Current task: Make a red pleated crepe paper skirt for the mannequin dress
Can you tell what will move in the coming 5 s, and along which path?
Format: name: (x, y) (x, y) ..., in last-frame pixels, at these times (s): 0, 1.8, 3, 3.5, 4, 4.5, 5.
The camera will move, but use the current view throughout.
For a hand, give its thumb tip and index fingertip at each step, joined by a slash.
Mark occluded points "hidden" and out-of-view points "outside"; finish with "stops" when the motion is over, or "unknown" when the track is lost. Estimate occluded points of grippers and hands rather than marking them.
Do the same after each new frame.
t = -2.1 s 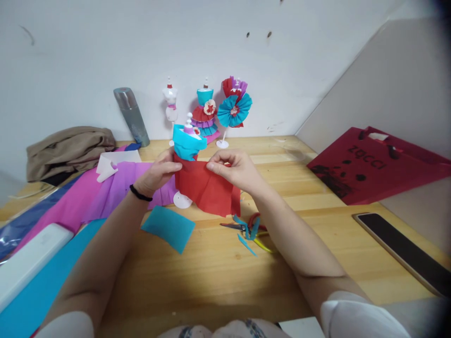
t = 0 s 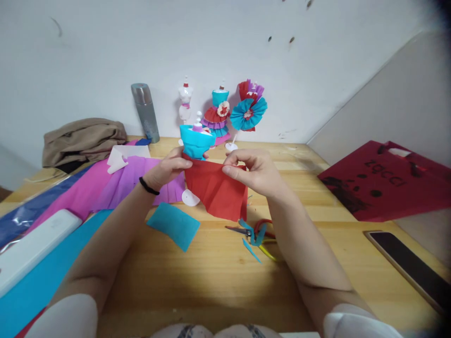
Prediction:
small mannequin with turquoise paper bodice: (196, 147) (198, 147) (201, 150) (206, 151) (208, 148) stops
left hand: (192, 164)/(201, 155) (189, 161)/(202, 154) (196, 167)/(206, 148) (198, 168)/(206, 152) (201, 160)/(211, 153) (201, 154)/(210, 140) (214, 163)/(211, 155)
right hand: (220, 168)/(229, 173) (226, 159)/(229, 166) (216, 158)/(218, 165) (212, 157)/(212, 163) (211, 155)/(219, 163) (210, 153)/(220, 163) (208, 155)/(223, 165)

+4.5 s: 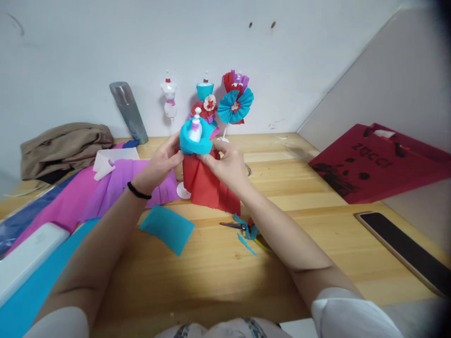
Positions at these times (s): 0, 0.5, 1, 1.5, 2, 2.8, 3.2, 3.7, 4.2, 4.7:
red crepe paper sheet: (208, 187) (207, 188) (196, 186) (196, 182) (194, 181) (196, 185) (203, 184) (208, 181) stops
small mannequin with turquoise paper bodice: (195, 143) (193, 144) (188, 140) (179, 138) (169, 135) (181, 137) (201, 133) (206, 138) (208, 140) (212, 139)
left hand: (186, 153)/(195, 138) (201, 161)/(197, 153) (188, 158)/(187, 160) (184, 155)/(183, 157) (174, 145)/(172, 147) (195, 149)/(194, 154) (198, 153)/(197, 158) (206, 168)/(199, 160) (207, 163)/(203, 160) (200, 155)/(198, 161)
right hand: (196, 151)/(208, 160) (194, 154)/(211, 163) (200, 176)/(206, 175) (202, 166)/(202, 163) (215, 159)/(217, 156) (183, 170)/(187, 155) (199, 168)/(192, 152) (203, 164)/(199, 160) (203, 167)/(204, 165) (206, 167)/(208, 162)

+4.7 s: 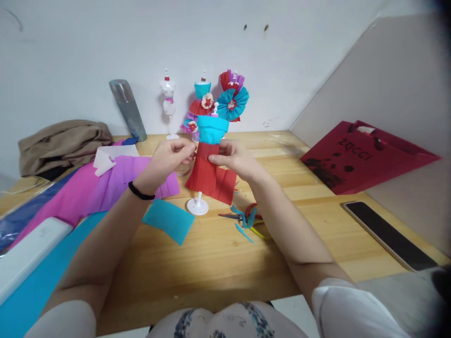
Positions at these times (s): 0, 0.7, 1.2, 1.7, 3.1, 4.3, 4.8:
red crepe paper sheet: (210, 176) (211, 174) (211, 177) (207, 177) (204, 178) (199, 177) (200, 177)
small mannequin with turquoise paper bodice: (211, 133) (214, 132) (212, 133) (205, 137) (203, 141) (197, 139) (193, 136)
left hand: (201, 148)/(198, 155) (202, 172)/(200, 172) (211, 159)/(208, 154) (208, 155)/(202, 153) unknown

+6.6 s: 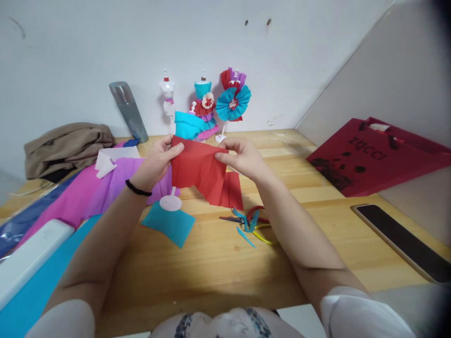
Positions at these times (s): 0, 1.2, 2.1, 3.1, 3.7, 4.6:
red crepe paper sheet: (204, 171) (205, 175) (202, 186) (185, 200) (215, 210) (220, 183)
small mannequin with turquoise paper bodice: (187, 129) (180, 135) (179, 140) stops
left hand: (187, 145)/(186, 142) (188, 152)/(181, 132) (174, 167)/(174, 150) (160, 184)/(166, 175) (217, 186)/(207, 191) (207, 152)/(201, 160)
right hand: (215, 156)/(220, 160) (218, 159)/(221, 163) (208, 170)/(216, 172) (207, 179)/(212, 181) (214, 175)/(215, 177) (245, 178)/(237, 170)

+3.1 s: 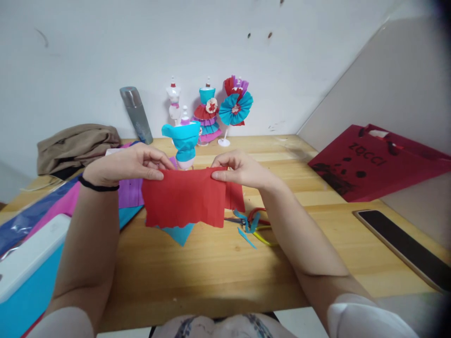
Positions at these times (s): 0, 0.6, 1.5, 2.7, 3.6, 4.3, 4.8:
red crepe paper sheet: (189, 197) (218, 207) (222, 181) (223, 185) (227, 187) (233, 192) (230, 190)
left hand: (166, 181)/(171, 173) (220, 183)/(209, 189) (211, 151)/(205, 159) (213, 157)/(211, 162) (225, 170)/(208, 143) (230, 177)/(219, 167) (228, 176)/(219, 172)
right hand: (210, 177)/(215, 180) (217, 173)/(218, 176) (247, 177)/(239, 170) (234, 173)/(231, 173) (237, 170)/(243, 180) (238, 172)/(243, 181) (232, 173)/(233, 179)

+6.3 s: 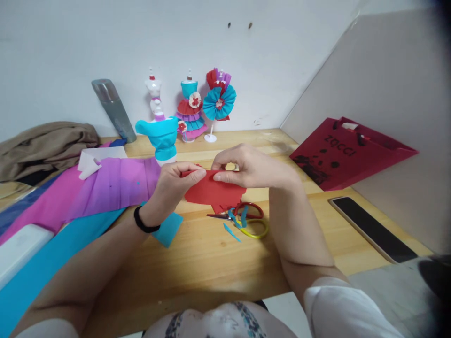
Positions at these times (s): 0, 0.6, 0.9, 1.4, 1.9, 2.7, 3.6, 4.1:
red crepe paper sheet: (216, 191) (216, 179) (216, 177) (217, 177) (213, 187) (209, 185) (207, 195) (209, 199)
left hand: (209, 172)/(203, 179) (208, 169)/(208, 163) (211, 173)/(207, 163) (209, 173)/(208, 166) (210, 183)/(209, 173) (208, 173)/(205, 168) (207, 171)/(208, 165) (211, 175)/(210, 169)
right hand: (215, 174)/(222, 180) (218, 155)/(240, 162) (218, 151)/(242, 157) (221, 149)/(239, 157) unknown

